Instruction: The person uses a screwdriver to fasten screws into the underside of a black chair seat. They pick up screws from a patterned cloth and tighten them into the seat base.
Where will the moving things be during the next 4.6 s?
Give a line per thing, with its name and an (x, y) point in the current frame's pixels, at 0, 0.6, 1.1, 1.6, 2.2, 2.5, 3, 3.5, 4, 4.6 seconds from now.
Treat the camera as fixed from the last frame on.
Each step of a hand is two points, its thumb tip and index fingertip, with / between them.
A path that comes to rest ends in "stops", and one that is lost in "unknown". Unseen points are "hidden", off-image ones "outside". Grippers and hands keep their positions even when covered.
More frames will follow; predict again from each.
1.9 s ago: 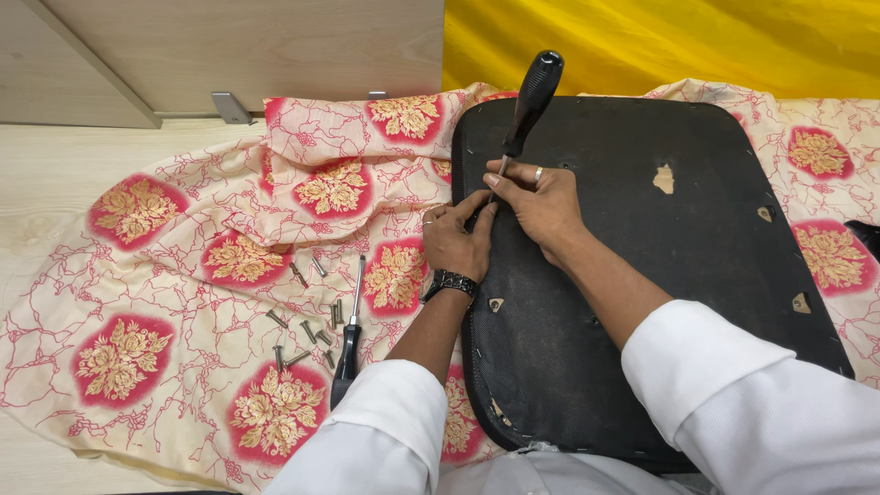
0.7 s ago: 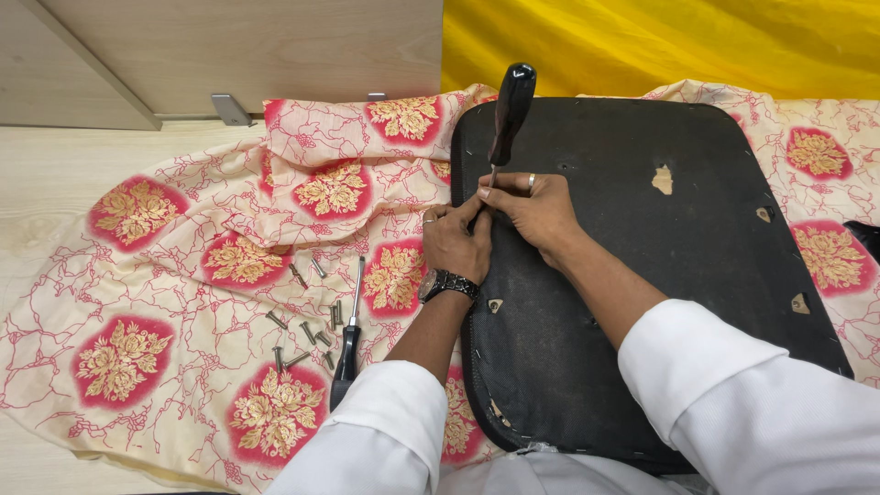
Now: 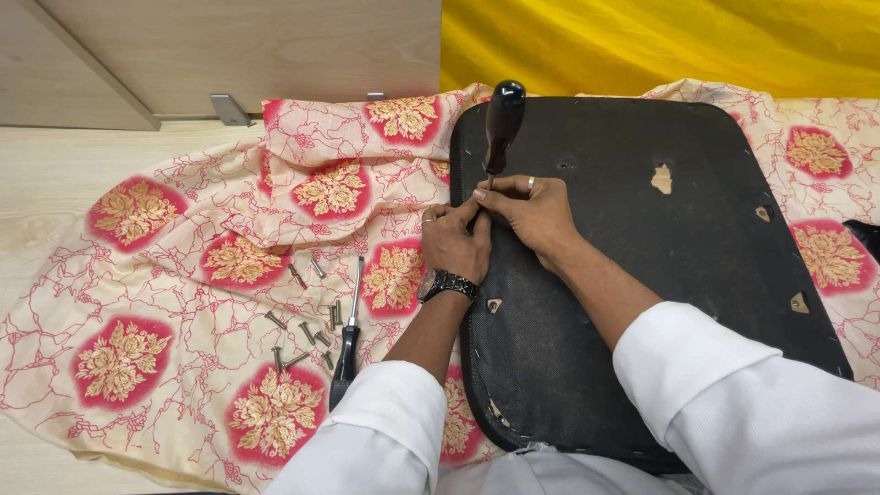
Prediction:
black-handled screwdriver: (500, 131) (503, 127) (498, 127) (504, 123) (506, 122) (505, 117) (505, 114) (512, 114) (504, 113) (500, 122)
right hand: (481, 194)/(482, 190) (480, 192)/(482, 188) (481, 193)/(481, 187) (479, 183)/(485, 176) (479, 181)/(489, 178) (480, 178)/(481, 173) (482, 175)/(483, 168) (486, 173)/(485, 169) (482, 175)/(483, 169) (479, 181)/(487, 179)

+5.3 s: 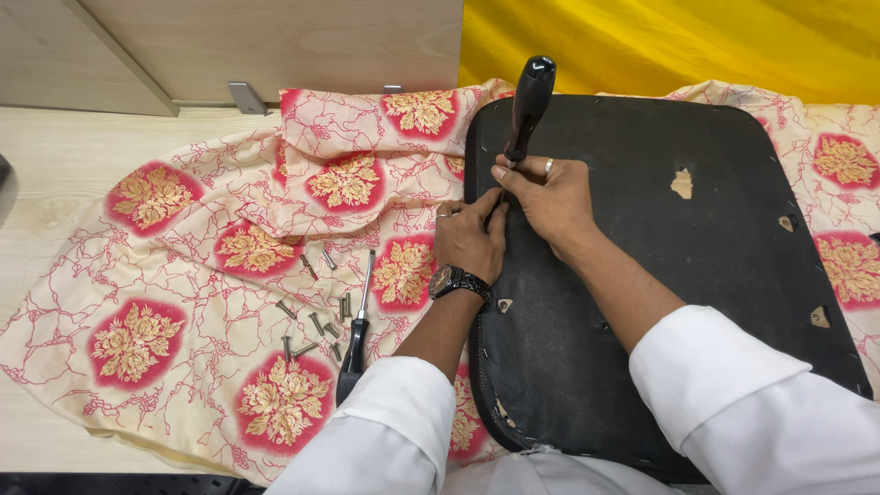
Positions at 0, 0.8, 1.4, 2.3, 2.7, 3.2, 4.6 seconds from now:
black-handled screwdriver: (527, 114) (517, 111) (510, 120) (509, 126) (509, 126) (503, 124) (511, 120)
right hand: (495, 170)/(498, 165) (500, 160)/(501, 134) (493, 169)/(496, 149) (490, 174)/(499, 158) (486, 174)/(503, 160) (482, 173)/(509, 161) (484, 160)/(511, 156)

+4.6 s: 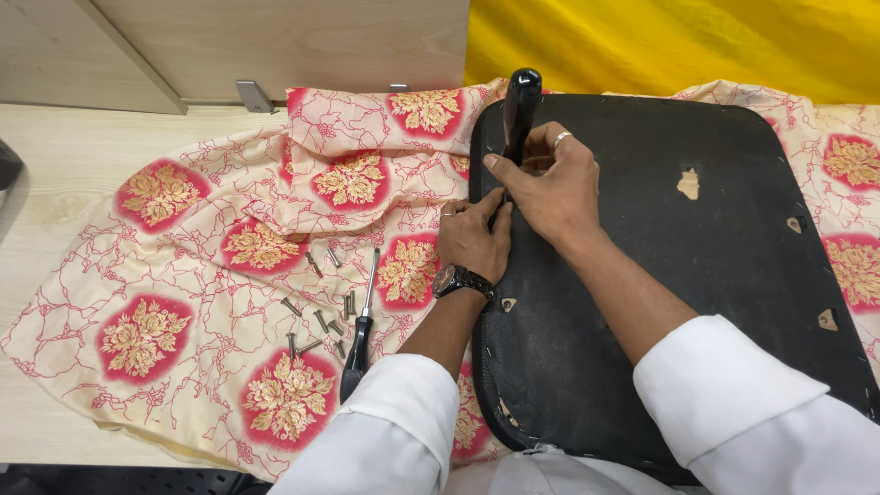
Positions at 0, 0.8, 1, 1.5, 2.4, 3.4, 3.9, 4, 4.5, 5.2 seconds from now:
black-handled screwdriver: (518, 120) (513, 130) (512, 130) (508, 130) (529, 127) (533, 120) (634, 197) (623, 231) (624, 278) (652, 307)
left hand: (509, 207)/(500, 189) (509, 208)/(501, 191) (509, 207)/(501, 192) (506, 211)/(503, 192) (510, 207)/(503, 190) (509, 206)/(504, 188) (508, 202)/(509, 186) (511, 200)/(514, 186) (509, 221)/(514, 194) (502, 240)/(483, 204)
right hand: (491, 159)/(518, 155) (489, 168)/(511, 157) (487, 166)/(512, 159) (481, 162)/(512, 158) (501, 160)/(514, 152) (506, 151)/(521, 149) (622, 185)/(616, 206) (609, 221)/(606, 241) (613, 271)/(609, 289) (645, 308)/(635, 323)

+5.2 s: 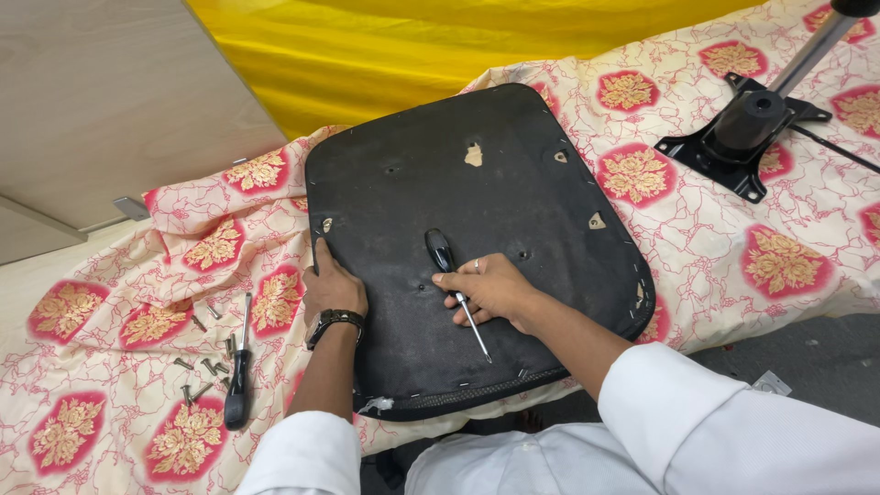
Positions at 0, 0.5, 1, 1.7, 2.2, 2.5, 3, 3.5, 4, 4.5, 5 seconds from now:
black-handled screwdriver: (450, 275) (455, 277) (458, 279) (420, 273) (403, 276) (399, 275) (392, 273) (389, 275) (387, 275) (406, 273) (408, 275)
silver screw: (202, 392) (202, 392) (202, 392) hidden hidden hidden hidden hidden (189, 371) (187, 312) (310, 270)
left hand: (336, 260)/(318, 237) (337, 267)/(316, 250) (320, 321)/(306, 322) (239, 337)/(197, 323) (219, 350)/(211, 351) (204, 368)/(193, 376) (208, 384)/(210, 378) (203, 392)/(206, 374) (194, 386)/(194, 361) (199, 305)/(195, 300) (320, 276)/(314, 269)
right hand: (437, 277)/(448, 293) (442, 279)/(451, 293) (446, 280)/(457, 298) (406, 266)/(413, 285) (387, 273)/(401, 286) (383, 272)/(395, 287) (381, 273)/(390, 288) (379, 275)/(389, 294) (378, 276)/(387, 296) (389, 267)/(403, 285) (393, 273)/(402, 290)

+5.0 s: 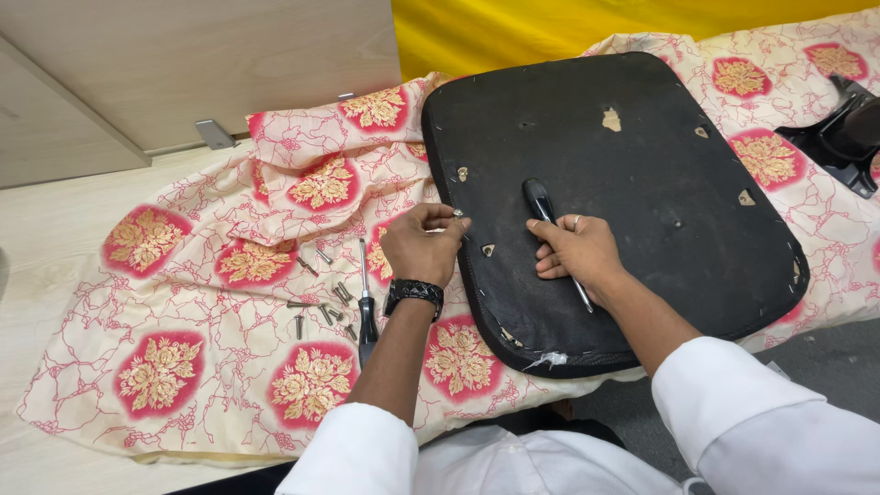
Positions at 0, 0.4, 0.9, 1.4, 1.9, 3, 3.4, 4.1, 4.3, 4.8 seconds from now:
black-handled screwdriver: (550, 228) (552, 225) (568, 225) (567, 234) (564, 235) (558, 233) (585, 213) (593, 213) (594, 213) (582, 207)
silver screw: (457, 213) (482, 217) (541, 216) (544, 206) (544, 206) (536, 207) (513, 208) (401, 293) (389, 295) (328, 307)
left hand: (461, 221)/(449, 214) (489, 221)/(481, 206) (542, 215)/(535, 207) (549, 208)/(547, 200) (544, 210)/(544, 200) (539, 216)/(533, 201) (518, 213)/(507, 207) (409, 285)/(383, 278) (402, 293)/(377, 295) (306, 314)/(296, 326)
right hand: (533, 224)/(540, 243) (535, 221)/(540, 239) (554, 221)/(554, 239) (565, 223)/(547, 245) (555, 235)/(548, 244) (552, 247)/(542, 242) (570, 228)/(568, 230) (588, 229)/(580, 226) (587, 229)/(578, 230) (572, 217)/(567, 228)

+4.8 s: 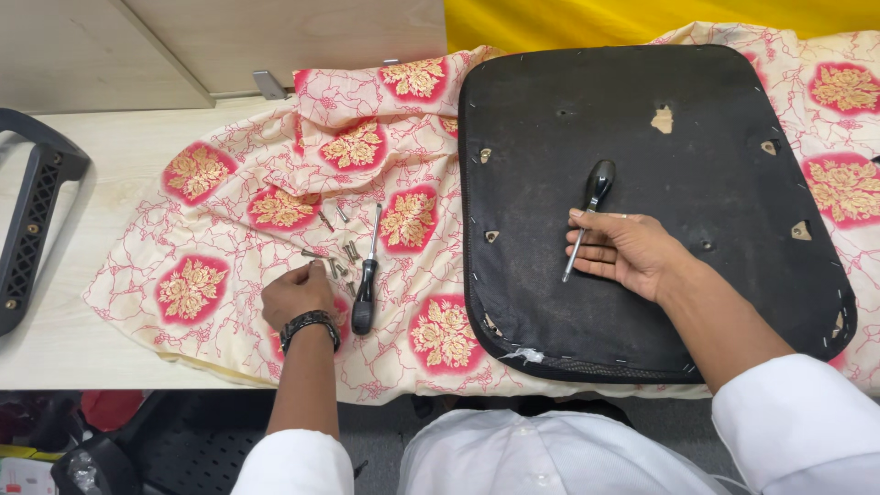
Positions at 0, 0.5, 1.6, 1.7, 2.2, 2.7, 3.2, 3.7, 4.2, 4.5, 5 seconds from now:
black-handled screwdriver: (590, 206) (579, 209) (568, 210) (570, 210) (571, 210) (570, 211) (583, 207) (672, 188) (712, 197) (699, 203) (716, 199)
silver screw: (336, 260) (294, 260) (261, 269) stops
silver screw: (340, 268) (340, 268) (304, 252) (309, 253) (314, 243) (329, 241) (417, 201) (527, 203) (545, 204) (557, 205) (576, 206)
left hand: (318, 263)/(309, 272) (285, 260)/(265, 258) (303, 248)/(307, 250) (310, 254)/(315, 255) (305, 256)/(323, 241) (343, 248)/(342, 241) (418, 213)/(417, 204) (521, 215)/(508, 196) (582, 217)/(571, 214) (587, 217)/(578, 214) (534, 202)/(537, 204)
right hand: (576, 215)/(572, 225) (563, 218)/(562, 228) (554, 221)/(555, 231) (555, 221)/(556, 231) (555, 222)/(555, 232) (557, 223)/(557, 232) (571, 221)/(564, 221) (655, 200)/(648, 201) (697, 211)/(686, 208) (689, 217)/(673, 217) (713, 205)/(687, 207)

